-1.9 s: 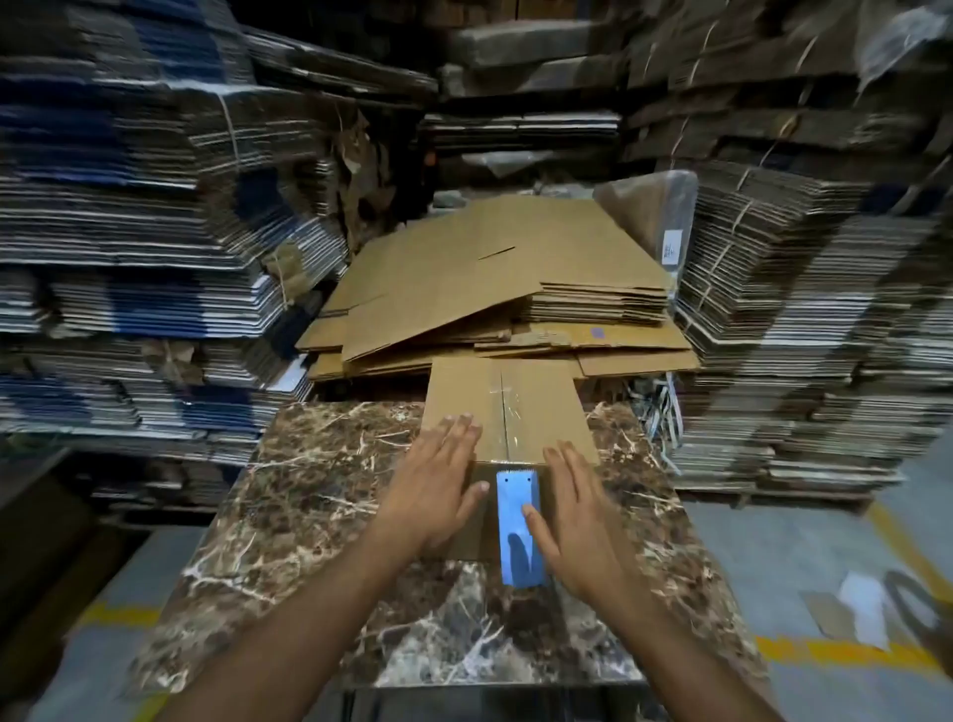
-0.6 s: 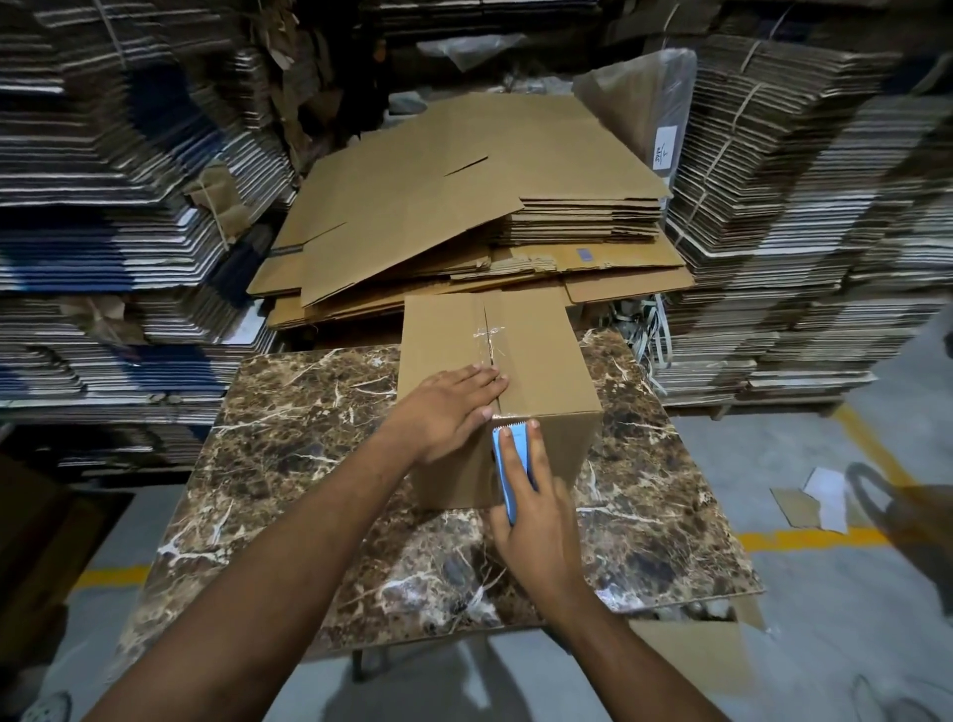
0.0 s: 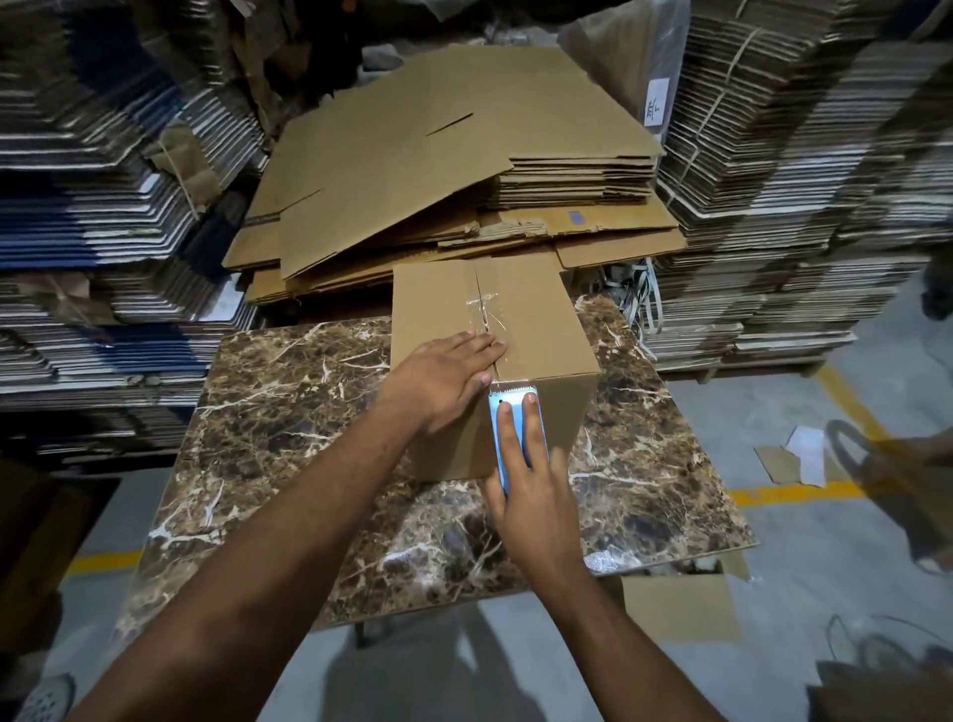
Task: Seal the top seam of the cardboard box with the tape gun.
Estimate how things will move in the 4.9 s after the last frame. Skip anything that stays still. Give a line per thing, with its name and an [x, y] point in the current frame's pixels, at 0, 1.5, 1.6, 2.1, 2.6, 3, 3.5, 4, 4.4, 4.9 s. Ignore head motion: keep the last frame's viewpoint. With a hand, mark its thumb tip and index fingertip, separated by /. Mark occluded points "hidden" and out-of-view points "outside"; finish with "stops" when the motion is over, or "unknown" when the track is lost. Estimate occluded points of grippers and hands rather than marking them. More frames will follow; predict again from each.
blue tape gun with clear tape roll: [515, 436] [515, 459] [517, 463] [523, 502] [520, 491] [520, 485] [516, 486] [523, 516] [539, 526] [550, 520]
left hand: [487, 369]/[502, 337] [488, 371]/[503, 341] [488, 371]/[503, 341] [489, 370]/[503, 339] [502, 398]/[502, 339] [521, 408]/[503, 350] [519, 401]/[503, 346] [513, 413]/[503, 345] [532, 399]/[495, 343] [513, 438]/[497, 340]
right hand: [497, 471]/[511, 402] [502, 508]/[519, 424] [502, 511]/[520, 427] [506, 550]/[521, 468] [516, 534]/[532, 451] [519, 528]/[532, 449] [528, 502]/[522, 433] [533, 529]/[526, 471] [549, 539]/[543, 477] [557, 541]/[556, 470]

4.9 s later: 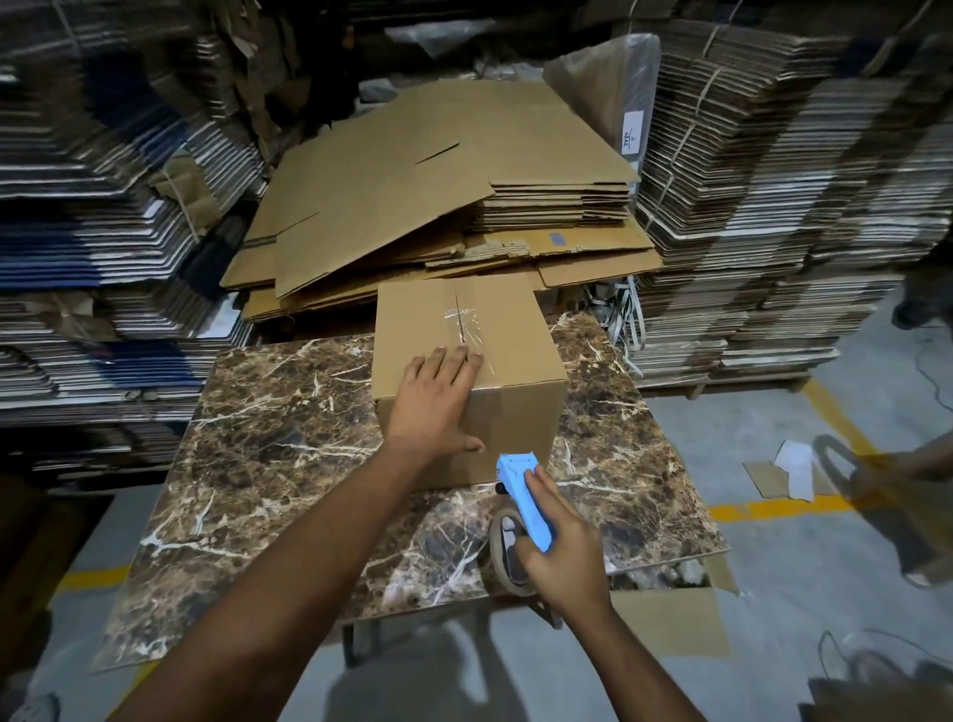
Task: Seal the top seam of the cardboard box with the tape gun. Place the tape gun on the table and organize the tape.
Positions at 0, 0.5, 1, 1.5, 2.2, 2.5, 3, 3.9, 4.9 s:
blue tape gun with clear tape roll: [520, 521] [511, 454] [516, 393] [466, 329] [455, 341] stops
left hand: [488, 445]/[473, 353] [527, 489]/[485, 436] [506, 441]/[496, 370] [455, 351]/[426, 273] [430, 384]/[437, 354] [448, 394]/[444, 366] [441, 391]/[446, 380] [451, 397]/[455, 397] [456, 402]/[431, 351]
right hand: [526, 541]/[525, 474] [493, 504]/[559, 412] [561, 427]/[552, 377] [483, 342]/[477, 336] [484, 370]/[488, 349] [473, 398]/[473, 366] [479, 384]/[475, 381] [484, 402]/[480, 393] [491, 387]/[486, 376]

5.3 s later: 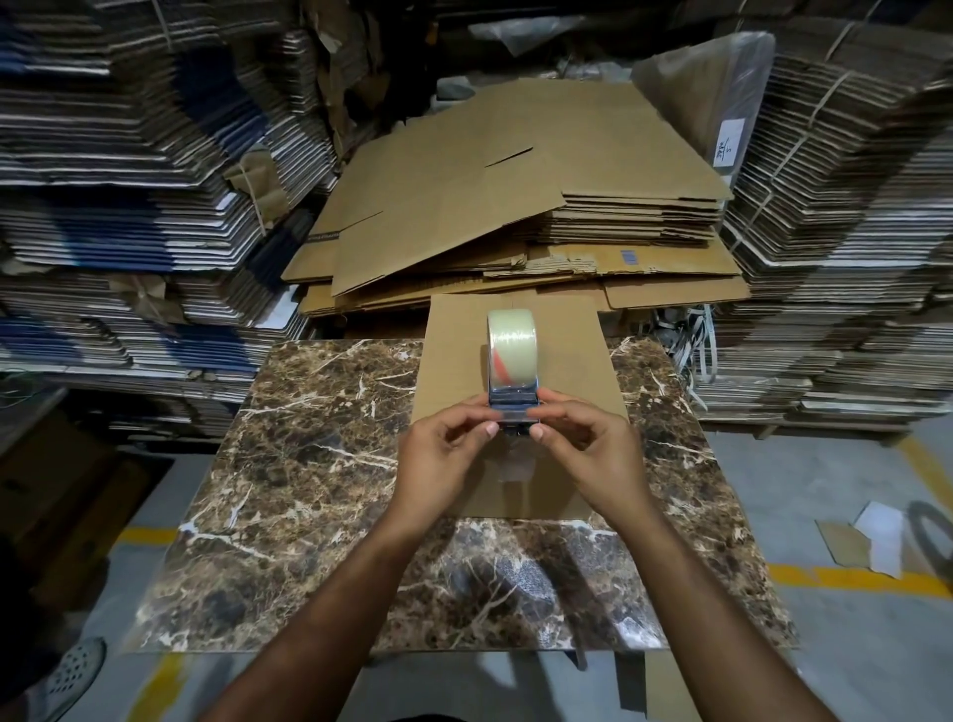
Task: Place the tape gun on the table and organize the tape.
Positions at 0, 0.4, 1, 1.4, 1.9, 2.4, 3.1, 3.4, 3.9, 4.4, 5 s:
blue tape gun with clear tape roll: [512, 369] [513, 370] [514, 371] [512, 371] [513, 372] [515, 373] [515, 375] [515, 376] [515, 378] [514, 376] [448, 454]
left hand: [491, 428]/[497, 410] [492, 422]/[494, 406] [496, 428]/[498, 414] [495, 427]/[495, 415] [498, 432]/[500, 428] [501, 436]/[500, 431] [499, 440]/[468, 428] [517, 428]/[483, 419] [511, 441]/[473, 425] [478, 423]/[482, 406] [434, 494]/[428, 469]
right hand: [535, 433]/[531, 408] [539, 431]/[536, 420] [539, 428]/[539, 410] [538, 430]/[538, 412] [536, 427]/[536, 432] [531, 435]/[533, 439] [534, 437]/[560, 428] [534, 437]/[564, 423] [529, 442]/[554, 415] [567, 401]/[562, 385] [486, 509]/[482, 467]

